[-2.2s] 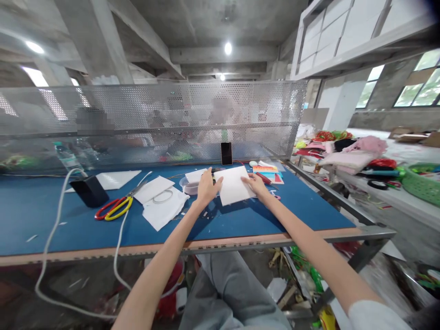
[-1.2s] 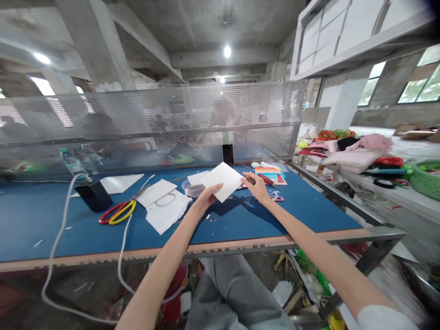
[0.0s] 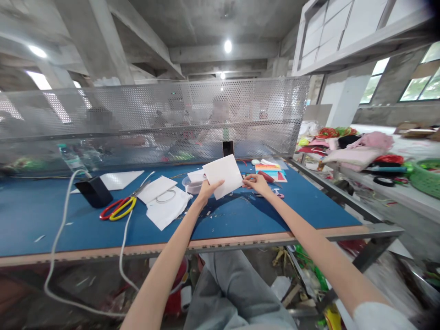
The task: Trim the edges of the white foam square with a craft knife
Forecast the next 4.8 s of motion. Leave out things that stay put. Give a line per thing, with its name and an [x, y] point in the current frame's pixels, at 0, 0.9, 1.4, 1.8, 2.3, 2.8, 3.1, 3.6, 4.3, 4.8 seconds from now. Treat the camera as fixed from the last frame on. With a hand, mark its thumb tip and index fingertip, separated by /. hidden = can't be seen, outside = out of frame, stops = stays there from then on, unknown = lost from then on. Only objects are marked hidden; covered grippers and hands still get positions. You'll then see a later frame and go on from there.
right hand: [240, 180]/[244, 182] [241, 179]/[242, 181] [240, 178]/[240, 177] [240, 179]/[240, 182] [236, 186]/[237, 187] [244, 171]/[243, 177] [235, 186]/[240, 190] [242, 177]/[244, 178] stops

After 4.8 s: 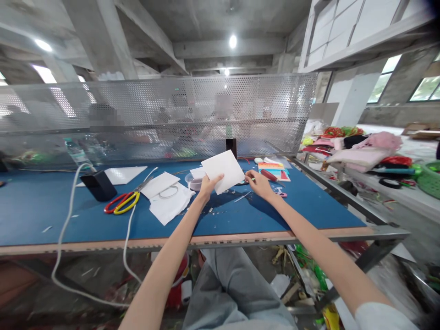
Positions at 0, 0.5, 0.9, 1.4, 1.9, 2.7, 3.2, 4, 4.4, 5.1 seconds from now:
white foam square: [223, 171] [221, 171] [221, 170] [222, 171] [217, 169] [214, 169] [222, 169] [225, 168] [229, 170] [223, 167]
left hand: [224, 174]/[221, 171] [222, 173]/[218, 169] [220, 172]/[217, 168] [222, 173]/[220, 170] [218, 171]/[215, 169] [217, 170]/[213, 169] [222, 172]/[218, 169] [227, 175]/[223, 170] [228, 176]/[227, 174] [229, 177]/[228, 178]
right hand: [246, 177]/[245, 178] [245, 176]/[243, 177] [242, 177]/[245, 170] [246, 174]/[243, 176] [236, 181]/[236, 183] [237, 190]/[238, 196] [244, 174]/[245, 175] [243, 174]/[245, 177] [244, 172]/[247, 179] [233, 188]/[234, 188]

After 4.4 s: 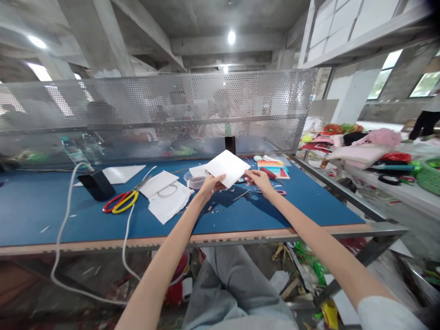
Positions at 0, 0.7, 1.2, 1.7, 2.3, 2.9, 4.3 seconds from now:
white foam square: [228, 169] [222, 166] [220, 166] [220, 165] [222, 163] [224, 167] [219, 162]
left hand: [227, 174]/[226, 172] [228, 176]/[227, 177] [230, 178]/[227, 178] [231, 178]/[227, 177] [233, 181]/[231, 179] stops
right hand: [243, 170]/[246, 177] [233, 186]/[233, 186] [234, 187]/[233, 187] [234, 186]/[235, 187] [236, 185]/[235, 185] [240, 179]/[240, 180] [232, 184]/[234, 185]

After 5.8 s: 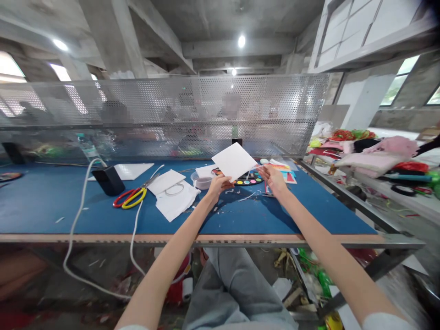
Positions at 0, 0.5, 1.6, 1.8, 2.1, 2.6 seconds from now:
white foam square: [234, 162] [236, 161] [231, 158] [232, 160] [240, 164] [243, 196]
thin white foam strip: [249, 173] [252, 176] [258, 172] [264, 173] [271, 182] [257, 180]
left hand: [232, 178]/[231, 176] [235, 178]/[234, 176] [229, 174]/[228, 174] [229, 174]/[228, 174] [233, 176]/[232, 176] [233, 200]/[228, 195]
right hand: [263, 165]/[262, 167] [258, 164]/[255, 176] [267, 167]/[267, 168] [268, 166]/[269, 167] [261, 164]/[270, 173] [256, 163]/[261, 174]

